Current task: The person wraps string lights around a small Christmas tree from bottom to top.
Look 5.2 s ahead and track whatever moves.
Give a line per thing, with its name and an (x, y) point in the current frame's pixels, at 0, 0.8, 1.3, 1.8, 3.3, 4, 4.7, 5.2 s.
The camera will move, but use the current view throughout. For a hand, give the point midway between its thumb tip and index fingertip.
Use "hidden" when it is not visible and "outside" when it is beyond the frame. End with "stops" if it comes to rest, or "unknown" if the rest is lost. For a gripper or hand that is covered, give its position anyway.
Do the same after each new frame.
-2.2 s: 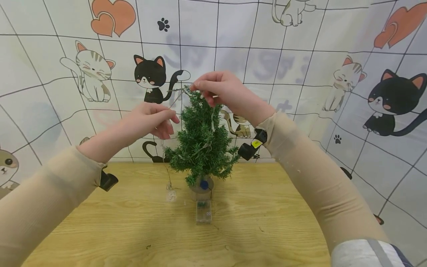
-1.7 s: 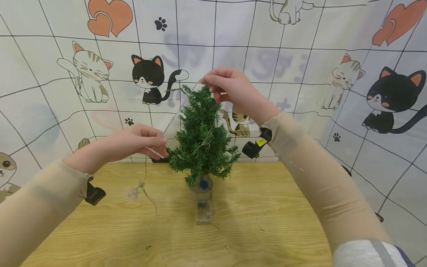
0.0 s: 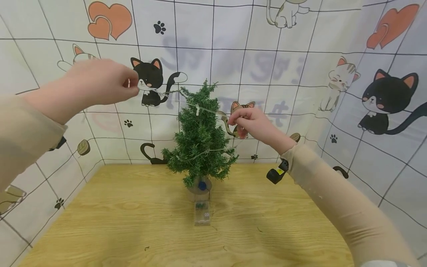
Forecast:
string lights with white woven ball: (190, 105) (209, 80) (214, 76) (210, 85) (198, 115) (193, 117) (186, 117) (182, 116)
left hand: (133, 91) (173, 56) (187, 52) (188, 67) (159, 99) (148, 104) (133, 106) (124, 108)
right hand: (234, 120) (239, 115) (240, 113) (239, 115) (223, 130) stops

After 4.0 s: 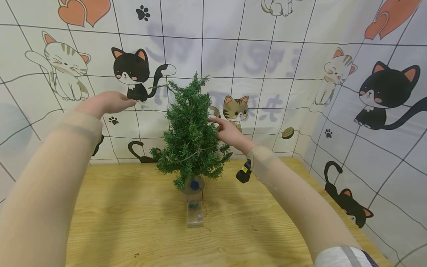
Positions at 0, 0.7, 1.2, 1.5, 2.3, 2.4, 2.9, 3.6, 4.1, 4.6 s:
string lights with white woven ball: (183, 113) (175, 114) (171, 113) (167, 112) (154, 125) (151, 126) (142, 133) (162, 129) (165, 135) (168, 120)
left hand: (133, 100) (115, 103) (105, 105) (96, 104) (90, 119) (93, 123) (125, 133) (161, 126) (146, 124) (142, 107)
right hand: (216, 127) (218, 127) (217, 126) (221, 121) (184, 109) (175, 112) (137, 115) (157, 112) (173, 123) (183, 110)

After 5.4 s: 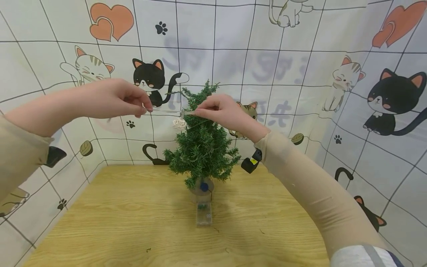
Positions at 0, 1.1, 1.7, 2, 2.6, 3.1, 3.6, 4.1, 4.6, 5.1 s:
string lights with white woven ball: (181, 121) (219, 118) (228, 112) (227, 105) (222, 99) (217, 98) (210, 117) (207, 120) (209, 118) (211, 110)
left hand: (151, 109) (209, 94) (216, 76) (218, 67) (211, 69) (187, 73) (175, 78) (173, 81) (190, 71) (217, 94)
right hand: (198, 113) (227, 121) (236, 117) (232, 113) (229, 108) (222, 109) (222, 111) (226, 109) (229, 101) (216, 106)

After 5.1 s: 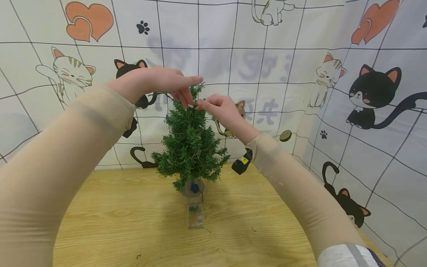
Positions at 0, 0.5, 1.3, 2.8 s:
left hand: (199, 94) (205, 96) (176, 95) (174, 102)
right hand: (200, 106) (202, 116) (214, 102) (208, 98)

